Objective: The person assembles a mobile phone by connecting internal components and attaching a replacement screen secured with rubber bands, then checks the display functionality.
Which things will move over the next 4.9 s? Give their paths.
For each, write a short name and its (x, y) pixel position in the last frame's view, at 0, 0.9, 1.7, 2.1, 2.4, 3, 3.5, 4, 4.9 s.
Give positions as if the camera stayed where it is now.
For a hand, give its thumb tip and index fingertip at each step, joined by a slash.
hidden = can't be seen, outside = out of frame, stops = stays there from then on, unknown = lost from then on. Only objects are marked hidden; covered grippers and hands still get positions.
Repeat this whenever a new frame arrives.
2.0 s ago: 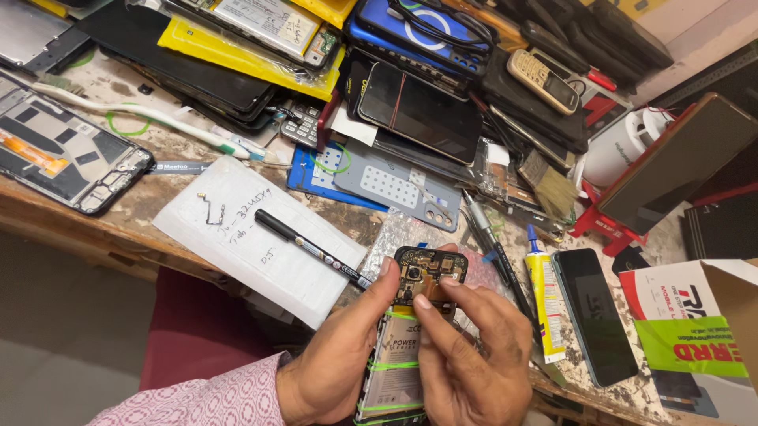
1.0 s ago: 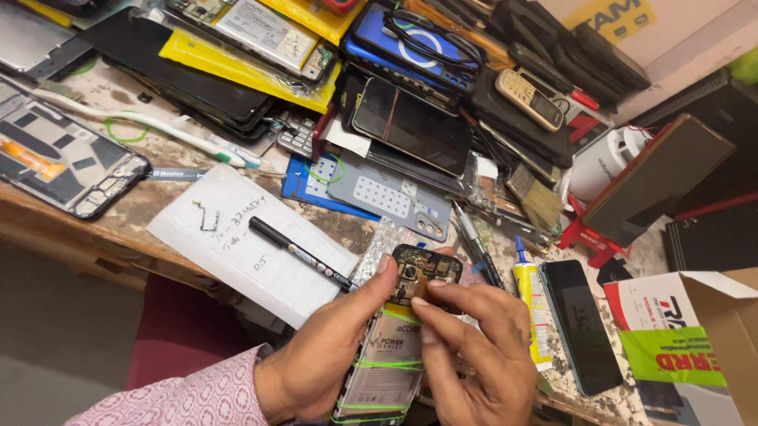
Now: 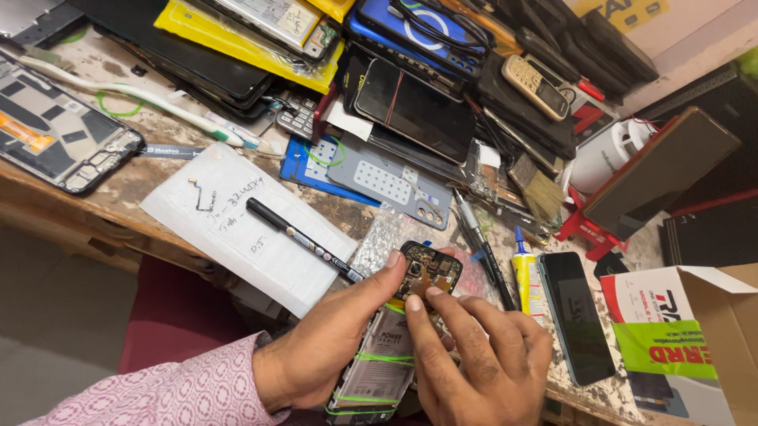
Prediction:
opened smartphone with green rubber bands: (393, 335) (394, 339) (394, 343) (396, 346) (395, 348) (400, 344) (405, 343) (400, 344) (417, 342)
left hand: (390, 259)/(443, 289) (396, 266)/(444, 294) (399, 265)/(443, 308) (406, 270)/(447, 310) (409, 274)/(448, 311) (404, 272)/(454, 298) (399, 278)/(445, 295) (408, 273)/(458, 288) (401, 270)/(466, 299)
right hand: (419, 337)/(413, 303) (429, 326)/(427, 304) (433, 322)/(436, 302) (422, 313)/(445, 257) (424, 318)/(438, 264) (430, 335)/(454, 307) (421, 339)/(435, 326) (421, 341)/(426, 316) (445, 339)/(459, 328)

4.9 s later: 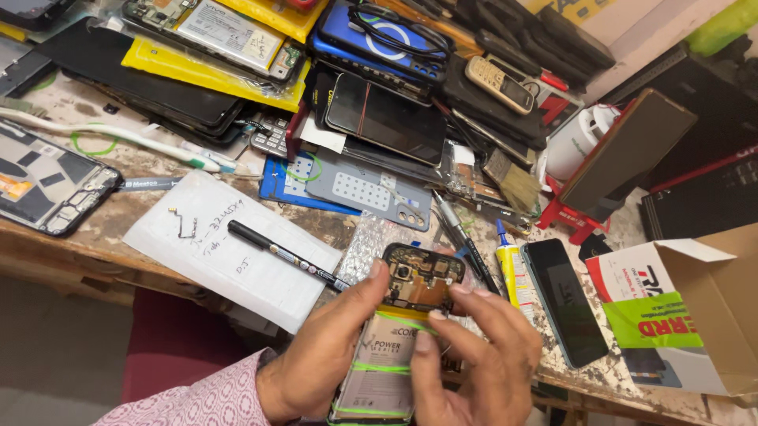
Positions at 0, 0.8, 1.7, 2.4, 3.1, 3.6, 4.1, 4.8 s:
opened smartphone with green rubber bands: (397, 336) (390, 335) (389, 326) (375, 295) (369, 294) (369, 297) (369, 297) (383, 302)
left hand: (374, 269)/(440, 290) (366, 275)/(417, 276) (354, 263)/(425, 269) (322, 234)/(385, 200) (329, 233)/(395, 207) (332, 233)/(395, 206) (333, 232)/(397, 210) (351, 241)/(425, 249)
right hand: (423, 330)/(434, 318) (420, 337)/(417, 304) (436, 336)/(476, 297) (386, 298)/(394, 263) (379, 292)/(373, 262) (391, 300)/(378, 266) (390, 304)/(377, 266) (397, 302)/(390, 271)

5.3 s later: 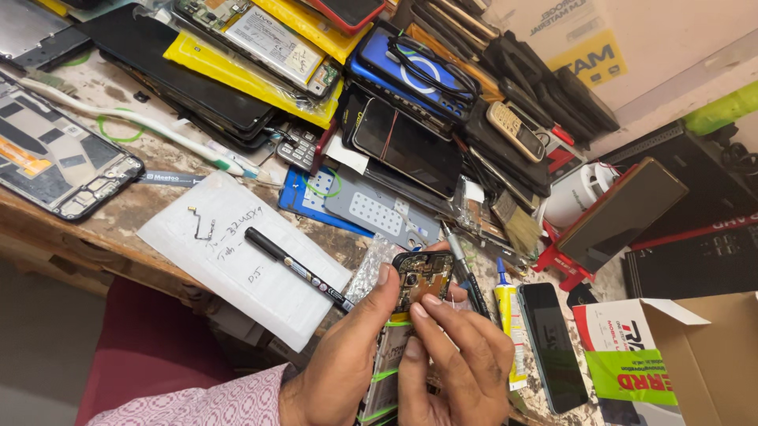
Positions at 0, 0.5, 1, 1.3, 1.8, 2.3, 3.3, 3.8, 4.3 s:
opened smartphone with green rubber bands: (400, 338) (399, 342) (404, 357) (407, 361) (417, 361) (421, 359) (430, 371) stops
left hand: (380, 270)/(450, 282) (382, 270)/(445, 267) (404, 283)/(454, 301) (407, 290)/(453, 301) (410, 285)/(464, 315) (406, 287)/(466, 312) (418, 301)/(473, 327) (417, 298)/(473, 321) (414, 302)/(462, 321)
right hand: (413, 334)/(419, 309) (412, 340)/(415, 313) (428, 359)/(426, 330) (424, 352)/(426, 335) (441, 347)/(441, 335) (442, 364)/(462, 343) (432, 368)/(446, 345) (430, 367)/(446, 346) (434, 361)/(455, 344)

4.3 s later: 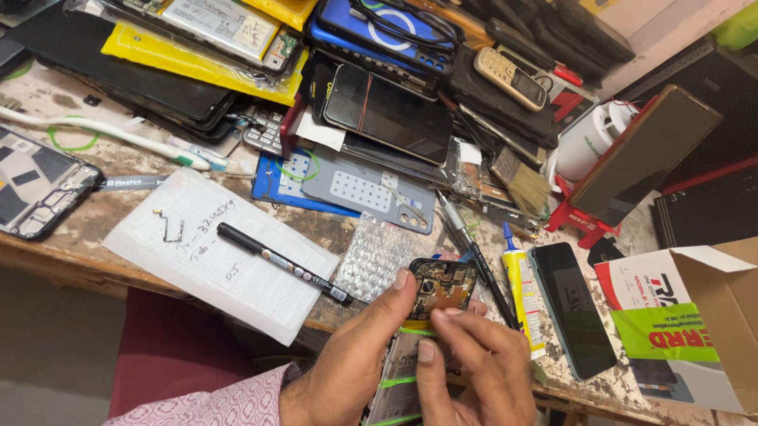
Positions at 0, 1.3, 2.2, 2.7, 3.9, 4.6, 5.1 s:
opened smartphone with green rubber bands: (415, 348) (408, 356) (413, 352) (407, 352) (399, 352) stops
left hand: (394, 277)/(452, 290) (401, 277)/(452, 293) (392, 277)/(458, 296) (385, 283)/(448, 296) (375, 279)/(443, 293) (371, 277)/(438, 284) (368, 279)/(435, 286)
right hand: (425, 336)/(443, 316) (440, 364)/(422, 328) (454, 351)/(461, 330) (439, 353)/(441, 323) (444, 346)/(441, 318) stops

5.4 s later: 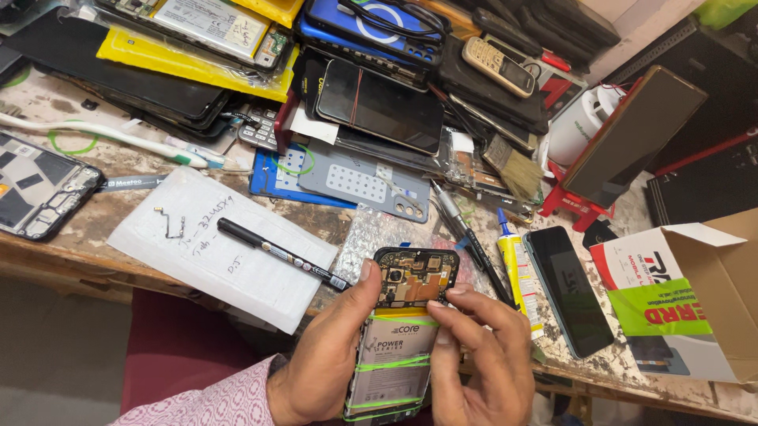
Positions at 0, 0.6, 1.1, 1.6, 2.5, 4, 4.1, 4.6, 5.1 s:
opened smartphone with green rubber bands: (400, 335) (399, 336) (400, 334) (405, 342) (409, 351) (403, 342) (403, 342) (397, 329) (407, 333)
left hand: (368, 268)/(439, 274) (368, 271)/(429, 274) (367, 265)/(433, 275) (378, 277)/(433, 289) (394, 282)/(456, 305) (389, 274)/(447, 287) (390, 274)/(446, 290) (369, 274)/(393, 274) (375, 289)/(403, 281)
right hand: (443, 330)/(438, 306) (436, 335)/(424, 304) (439, 324)/(438, 302) (439, 326)/(444, 312) (442, 332)/(457, 262) (417, 340)/(422, 315) (419, 340)/(422, 313) (421, 316)/(419, 305) (427, 344)/(431, 314)

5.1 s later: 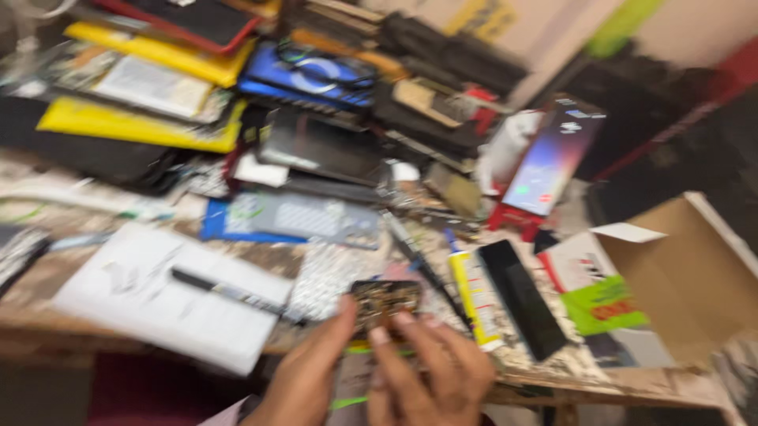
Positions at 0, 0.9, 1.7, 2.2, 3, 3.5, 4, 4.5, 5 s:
opened smartphone with green rubber bands: (373, 357) (366, 365) (365, 365) (362, 365) (366, 369) (359, 372) stops
left hand: (338, 318)/(367, 307) (344, 300)/(400, 300) (348, 302)/(401, 307) (340, 303)/(393, 309) (341, 303)/(398, 320) (371, 325)/(406, 329) (364, 327)/(396, 329) (367, 343)/(395, 329) (364, 347)/(394, 330)
right hand: (385, 364)/(382, 334) (384, 359)/(377, 335) (380, 365)/(370, 342) (387, 355)/(372, 330) (375, 339)/(393, 277) (386, 345)/(397, 285) (385, 342)/(400, 291) (400, 351)/(409, 298) (396, 352)/(403, 302)

